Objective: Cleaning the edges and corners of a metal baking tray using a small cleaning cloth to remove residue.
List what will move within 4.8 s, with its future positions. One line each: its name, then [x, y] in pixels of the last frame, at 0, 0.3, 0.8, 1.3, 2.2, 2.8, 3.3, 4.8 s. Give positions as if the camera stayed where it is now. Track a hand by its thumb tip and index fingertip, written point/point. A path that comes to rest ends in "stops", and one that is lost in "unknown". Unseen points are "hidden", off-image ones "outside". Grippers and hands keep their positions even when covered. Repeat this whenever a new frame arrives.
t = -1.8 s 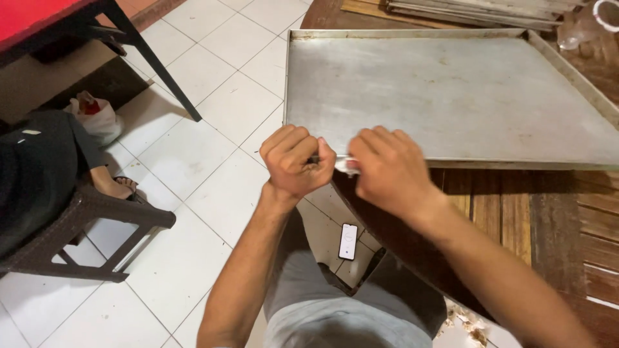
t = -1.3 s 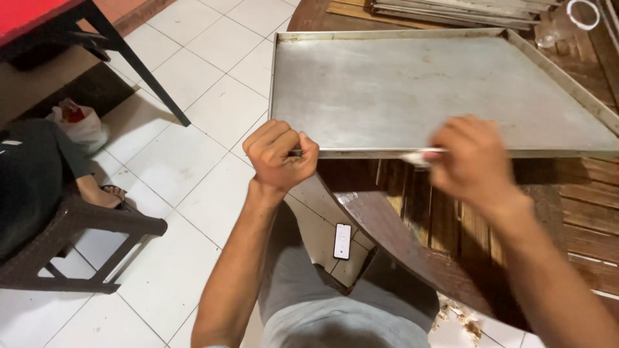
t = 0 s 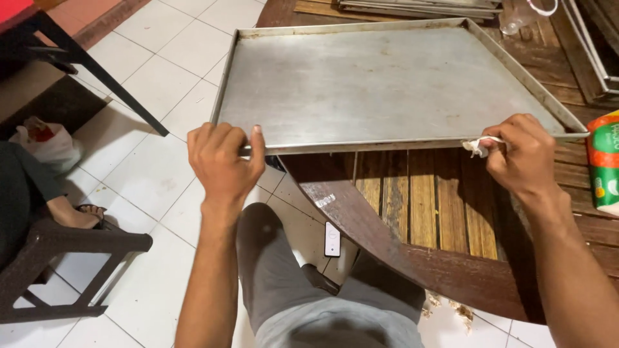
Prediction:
metal baking tray: [372, 83] [365, 85] [371, 87] [360, 90] [362, 88] [364, 91] [363, 91] [336, 79]
small white cleaning cloth: [477, 146] [460, 151] [393, 159] [473, 154] [363, 154] [358, 157] [398, 167] [486, 166]
left hand: [252, 126]/[240, 154] [349, 147]/[329, 150] [358, 145]/[334, 153] [351, 144]/[322, 160] [346, 148]/[332, 156] [343, 150]/[326, 155] [333, 137]/[316, 160] [385, 141]/[349, 143]
right hand: [494, 135]/[487, 142] [475, 138]/[470, 144] [404, 157]/[403, 149] [485, 145]/[490, 152] [371, 144]/[387, 155] [360, 147]/[378, 157] [404, 160]/[409, 156] [501, 161]/[501, 156]

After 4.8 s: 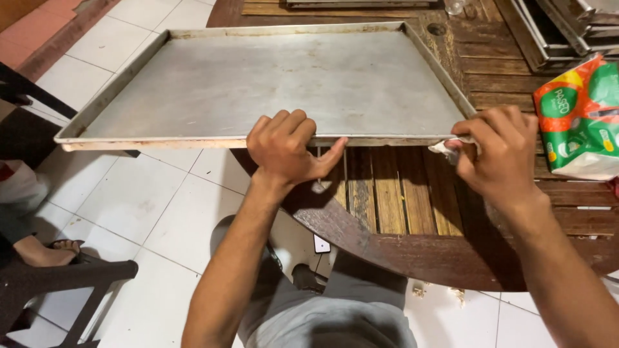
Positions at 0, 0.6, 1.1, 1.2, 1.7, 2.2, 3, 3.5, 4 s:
metal baking tray: [282, 82] [280, 87] [281, 92] [283, 91] [284, 95] [299, 97] [316, 90] [308, 84] [294, 88]
small white cleaning cloth: [445, 148] [432, 158] [437, 164] [429, 163] [436, 170] [364, 169] [300, 161] [345, 148] [431, 166]
left hand: [341, 137]/[306, 144] [334, 144]/[295, 162] [340, 153]/[302, 167] [343, 156]/[307, 169] [343, 167]/[310, 177] [340, 171]/[328, 167] [279, 148]/[251, 167] [274, 140]/[246, 166] [216, 135]/[202, 167]
right hand: [459, 142]/[457, 137] [436, 146]/[442, 142] [449, 157]/[447, 149] [433, 153]/[442, 151] [447, 165]/[449, 162] [377, 162]/[376, 163] [304, 146]/[313, 151] [373, 142]/[358, 142] [451, 156]/[442, 157]

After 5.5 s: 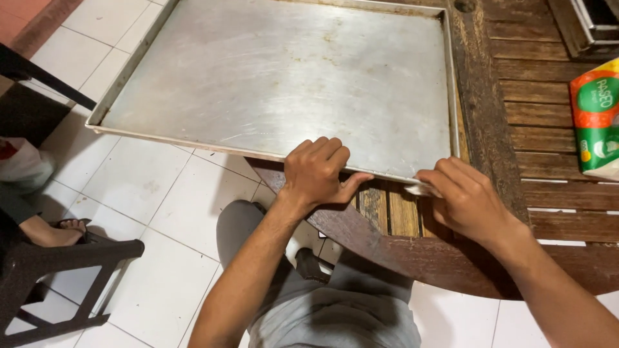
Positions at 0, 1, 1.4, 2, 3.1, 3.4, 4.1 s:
metal baking tray: [295, 75] [306, 94] [314, 101] [324, 97] [333, 84] [341, 80] [351, 74]
small white cleaning cloth: [422, 189] [414, 191] [389, 197] [381, 192] [286, 214] [292, 217] [303, 214]
left hand: [372, 173]/[340, 168] [337, 195]/[319, 192] [319, 182]/[303, 202] [225, 183]/[214, 184] [170, 202]/[175, 198] [178, 197]/[181, 194] [178, 199]/[181, 197]
right hand: [432, 185]/[420, 178] [422, 186]/[416, 182] [408, 199]/[400, 197] [402, 196]/[389, 187] [313, 223]/[297, 220] [320, 219]/[308, 217] [312, 233]/[312, 217]

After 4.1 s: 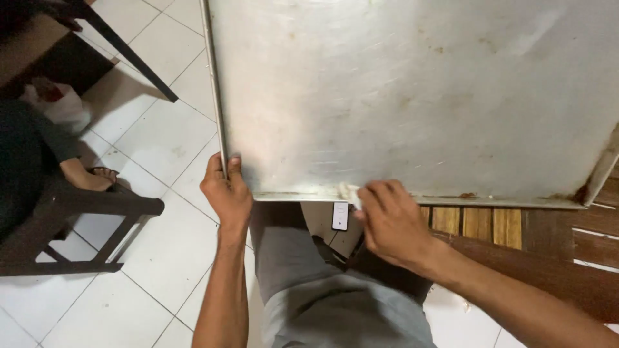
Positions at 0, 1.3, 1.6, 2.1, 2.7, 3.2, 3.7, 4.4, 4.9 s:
metal baking tray: [426, 63] [402, 59] [409, 63] [408, 60] [416, 67] [422, 69] [415, 78] [413, 80] [404, 89]
small white cleaning cloth: [351, 193] [378, 189] [508, 182] [293, 202] [446, 179] [358, 192] [304, 193] [319, 172] [303, 188]
left hand: [233, 159]/[236, 157] [235, 160]/[238, 160] [236, 159]/[239, 159] [243, 169]/[246, 165] [251, 165]/[265, 169] [253, 171]/[269, 161] [274, 171]/[288, 161] [279, 167]/[288, 163] [278, 168]/[291, 161]
right hand: [357, 213]/[359, 197] [369, 215]/[384, 185] [499, 188]/[516, 181] [287, 247]/[299, 198] [441, 200]/[449, 175] [359, 225]/[362, 189] [314, 196]/[302, 197] [327, 168]/[311, 161] [302, 191]/[296, 192]

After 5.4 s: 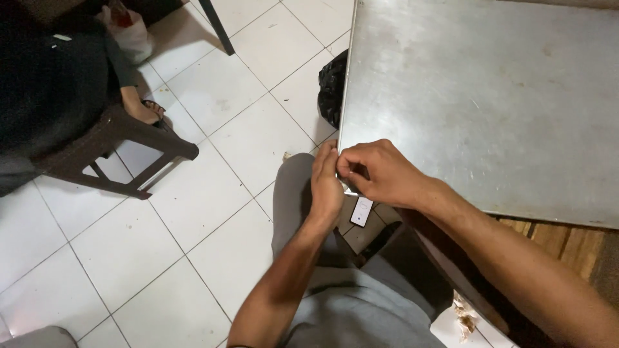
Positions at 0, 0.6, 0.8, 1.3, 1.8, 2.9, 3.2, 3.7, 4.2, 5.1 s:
metal baking tray: [501, 106] [499, 106] [500, 107] [500, 108] [501, 108] [517, 127] [518, 118] [519, 95] [499, 77] [512, 78]
small white cleaning cloth: [346, 182] [342, 178] [343, 148] [342, 164] [349, 176] [473, 217] [468, 217] [465, 203] [379, 159] [587, 265]
left hand: [335, 153]/[353, 154] [334, 155]/[349, 162] [333, 159]/[346, 158] [335, 156]/[351, 165] [343, 147]/[350, 149] [335, 107]/[335, 107] [330, 118]/[325, 112] [326, 123]/[316, 106] [324, 139]/[310, 111] [322, 141]/[312, 114]
right hand: [348, 177]/[351, 180] [347, 185]/[354, 182] [350, 152]/[362, 151] [346, 167]/[360, 167] [352, 179]/[337, 146] [471, 219]/[466, 213] [474, 221]/[464, 213] [477, 215]/[464, 206] [395, 172]/[377, 166] [597, 287]/[593, 269]

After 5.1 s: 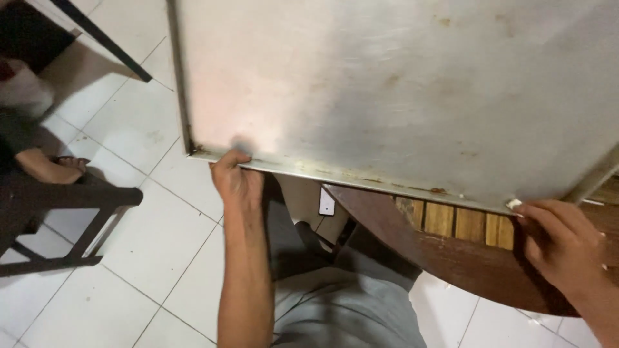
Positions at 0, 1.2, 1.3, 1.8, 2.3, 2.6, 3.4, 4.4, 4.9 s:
metal baking tray: [406, 53] [335, 53] [334, 55] [333, 54] [333, 54] [330, 54] [342, 59] [373, 74] [376, 91]
small white cleaning cloth: [515, 205] [442, 183] hidden hidden hidden hidden [398, 175] [459, 178] [420, 171]
left hand: [251, 159]/[231, 134] [214, 183]/[204, 158] [216, 183]/[206, 156] [220, 185]/[208, 155] [221, 188]/[207, 158] [222, 193]/[208, 165] [240, 183]/[217, 168] [388, 188]/[380, 174] [400, 168]/[391, 169]
right hand: [527, 221]/[520, 207] [445, 183]/[452, 181] [438, 183]/[451, 181] [432, 181]/[446, 178] [433, 178]/[446, 178] [431, 177]/[441, 177] [425, 177]/[403, 170] [475, 176]/[457, 173] [440, 167]/[417, 170]

